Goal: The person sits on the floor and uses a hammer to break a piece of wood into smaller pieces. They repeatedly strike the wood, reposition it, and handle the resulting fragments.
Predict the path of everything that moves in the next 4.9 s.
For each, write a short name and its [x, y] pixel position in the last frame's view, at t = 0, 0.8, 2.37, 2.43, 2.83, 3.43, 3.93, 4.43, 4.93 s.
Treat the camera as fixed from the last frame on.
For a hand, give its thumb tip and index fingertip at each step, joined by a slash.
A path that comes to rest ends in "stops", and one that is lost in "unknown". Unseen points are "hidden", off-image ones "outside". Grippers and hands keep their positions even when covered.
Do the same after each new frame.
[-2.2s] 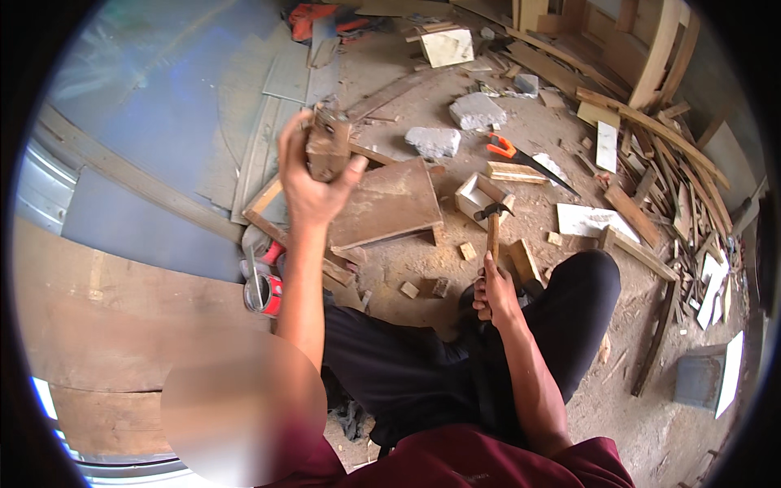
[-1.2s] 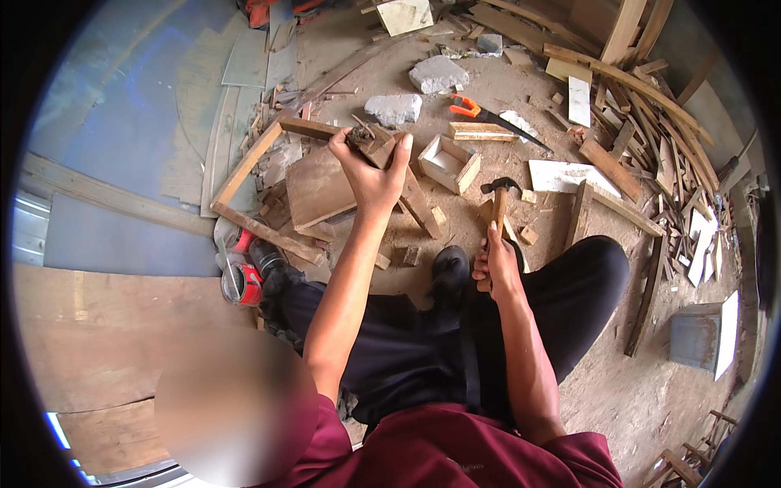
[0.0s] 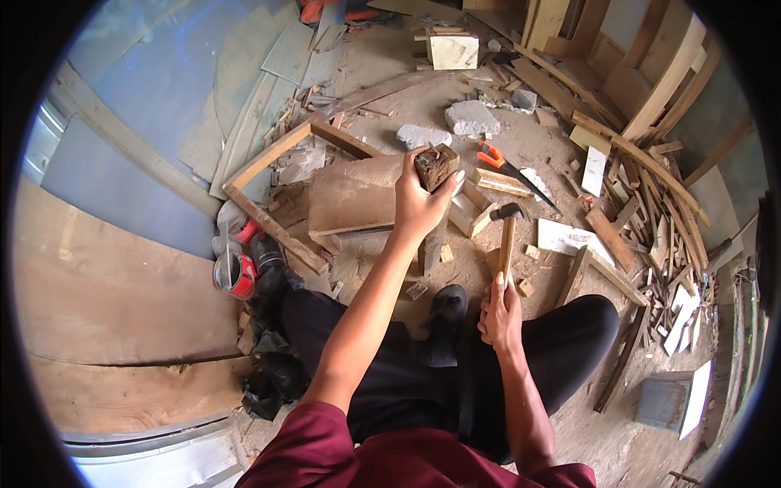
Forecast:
claw hammer with wooden handle: [508, 248] [536, 188] [591, 215] [602, 210] [619, 224] [550, 228] [548, 229] [552, 221] [599, 232]
thick brown wooden beam with nails: [434, 195] [477, 185] [500, 218] [500, 214] [493, 199] [491, 195] [486, 192] [493, 196] [495, 198]
left hand: [461, 172]/[434, 154] [492, 177]/[474, 154] [516, 210]/[503, 180] [516, 210]/[503, 180] [509, 192]/[496, 164] [504, 191]/[488, 157] [499, 189]/[482, 157] [503, 195]/[487, 161] [510, 198]/[492, 161]
right hand: [500, 271]/[491, 293] [544, 240]/[554, 258] [572, 263]/[561, 278] [585, 264]/[568, 279] [582, 291]/[562, 302] [548, 277]/[547, 282] [541, 276]/[532, 288] [535, 274]/[534, 286] [558, 286]/[543, 292]

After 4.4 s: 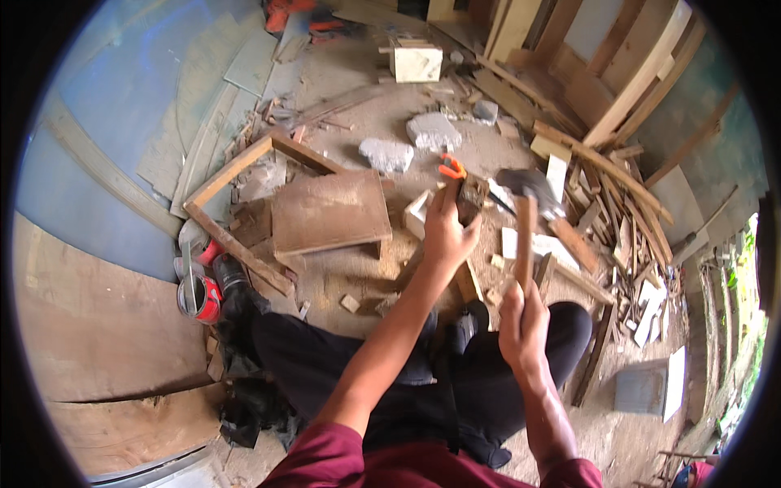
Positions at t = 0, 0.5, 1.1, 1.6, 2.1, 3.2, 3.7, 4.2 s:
claw hammer with wooden handle: [526, 238] [574, 247] [535, 277] [508, 251] [531, 241] [534, 274] [522, 268] [549, 255]
thick brown wooden beam with nails: [465, 213] [467, 216] [469, 217] [467, 218] [467, 208] [479, 231] stops
left hand: [475, 213]/[459, 179] [481, 215]/[464, 179] [480, 214]/[465, 182] [478, 214]/[464, 181] [478, 211]/[461, 177] [492, 230]/[477, 194] stops
right hand: [512, 290]/[510, 301] [537, 301]/[520, 307] [508, 305]/[505, 306] [517, 294]/[510, 305] [519, 287]/[514, 300] [518, 313]/[514, 316] [517, 307]/[511, 323] [536, 304]/[522, 322]

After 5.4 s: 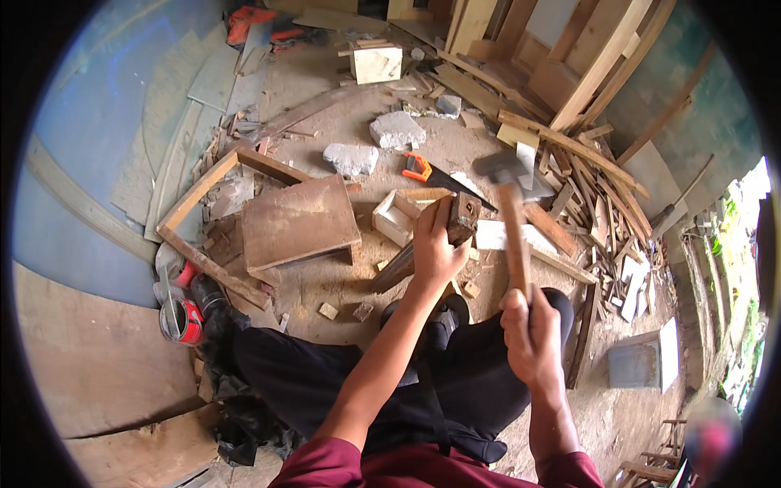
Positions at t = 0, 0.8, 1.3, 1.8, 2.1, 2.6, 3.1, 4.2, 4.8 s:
claw hammer with wooden handle: [515, 238] [436, 290] [390, 315] [431, 306] [465, 315] [459, 306] [450, 289] [451, 273] [437, 217]
thick brown wooden beam with nails: [449, 232] [330, 243] [305, 258] [376, 250] [425, 254] [421, 239] [425, 216] [400, 218] [392, 191]
left hand: [462, 226]/[447, 192] [317, 244]/[329, 211] [246, 267]/[277, 229] [348, 253]/[381, 237] [426, 258]/[431, 242] [419, 232]/[421, 227] [406, 183]/[421, 197] [377, 154]/[407, 159] [368, 135]/[391, 161]
right hand: [511, 295]/[511, 307] [430, 319]/[426, 340] [400, 346]/[400, 361] [448, 340]/[464, 344] [486, 343]/[503, 350] [482, 336]/[496, 352] [465, 327]/[483, 343] [467, 294]/[487, 307] [460, 237]/[490, 251]

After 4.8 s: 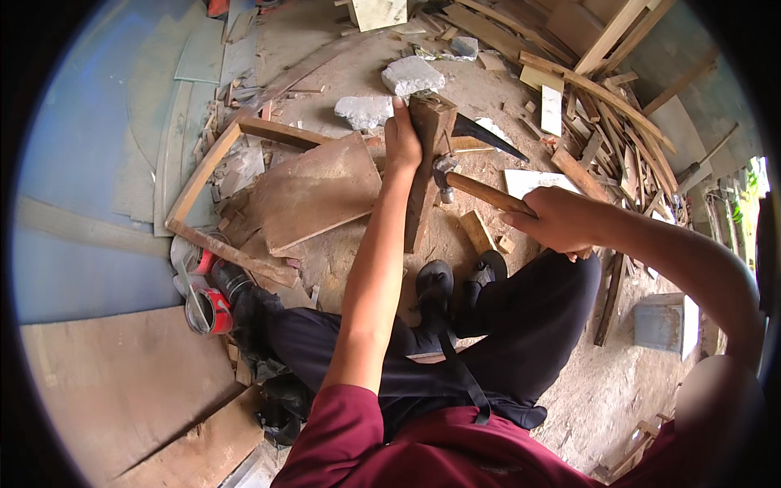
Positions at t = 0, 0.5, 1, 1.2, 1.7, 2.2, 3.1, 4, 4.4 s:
claw hammer with wooden handle: [486, 194] [502, 206] [476, 212] [446, 215] [500, 225] [475, 220] [496, 228] [549, 277] [551, 279]
thick brown wooden beam with nails: [427, 159] [459, 145] [439, 155] [401, 159] [390, 173] [402, 188] [419, 184] [492, 216] [499, 216]
left hand: [394, 97]/[422, 123] [424, 98]/[450, 127] [404, 92]/[432, 110] [351, 94]/[378, 91] [333, 130]/[349, 119] [410, 166]/[377, 155] [449, 182]/[409, 154] [490, 217]/[487, 189] [497, 219]/[491, 190]
right hand: [513, 219]/[543, 233] [521, 237]/[546, 252] [487, 253]/[501, 259] [454, 254]/[467, 257] [484, 239]/[482, 258] [457, 242]/[460, 258] [478, 247]/[481, 262] [569, 292]/[582, 304] [578, 284]/[580, 297]

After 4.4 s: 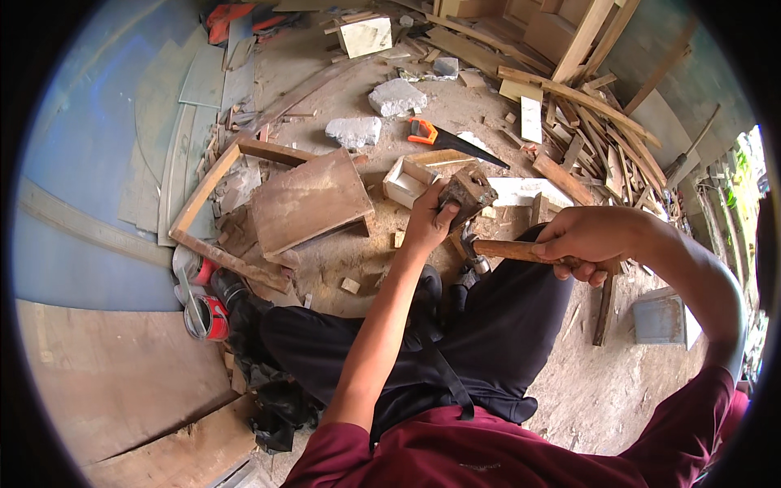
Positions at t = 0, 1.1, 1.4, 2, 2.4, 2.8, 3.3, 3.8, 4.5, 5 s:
claw hammer with wooden handle: [512, 250] [482, 243] [461, 229] [461, 218] [491, 236] [491, 247] [486, 243] stops
thick brown wooden beam with nails: [463, 204] [433, 191] [410, 175] [408, 175] [435, 190] [434, 196] [428, 191] [418, 198] [424, 196] [425, 196]
left hand: [457, 204]/[455, 183] [422, 194]/[429, 174] [395, 172]/[405, 161] [390, 166]/[404, 154] [425, 184]/[430, 165] [421, 191]/[431, 175] [419, 191]/[426, 174] [404, 201]/[416, 190] [412, 199]/[420, 180] [414, 199]/[421, 181]
right hand: [539, 251]/[546, 266] [511, 253]/[535, 271] [486, 248]/[500, 254] [486, 222]/[497, 239] [514, 245]/[531, 258] [511, 256]/[524, 271] [505, 251]/[521, 262] [502, 255]/[510, 268] [501, 256]/[528, 269] [499, 252]/[518, 266]

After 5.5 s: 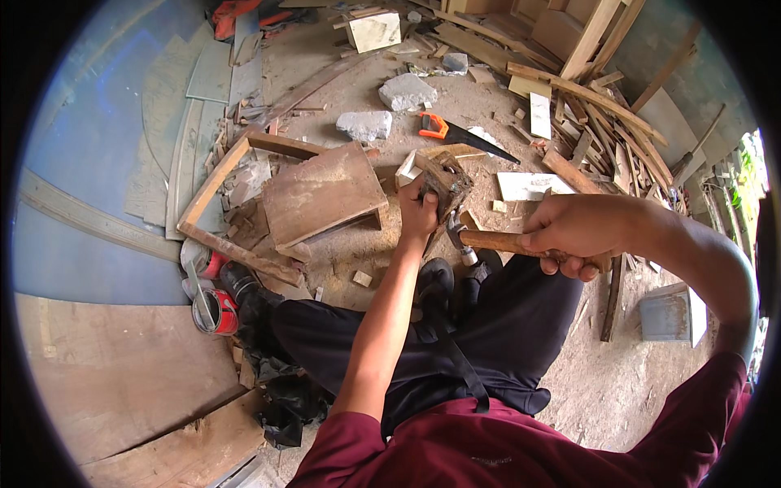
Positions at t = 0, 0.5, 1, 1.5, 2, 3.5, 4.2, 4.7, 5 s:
claw hammer with wooden handle: [503, 242] [487, 223] [467, 185] [462, 209] [487, 231] [506, 216] [546, 187] [544, 181] [627, 173]
thick brown wooden beam with nails: [443, 192] [427, 178] [390, 167] [403, 170] [421, 175] [410, 186] [452, 173] [478, 173] [479, 169]
left hand: [431, 194]/[439, 173] [403, 172]/[422, 171] [363, 148]/[387, 155] [378, 151]/[404, 159] [417, 186]/[419, 180] [404, 159]/[400, 160] [478, 177]/[449, 166] [498, 177]/[470, 168] [500, 179]/[469, 170]
right hand: [524, 245]/[541, 259] [511, 238]/[525, 252] [483, 208]/[491, 217] [506, 225]/[480, 204] [510, 254]/[507, 267] [501, 266]/[506, 236] [546, 237]/[557, 187] [569, 228]/[573, 194] [588, 223]/[600, 187]

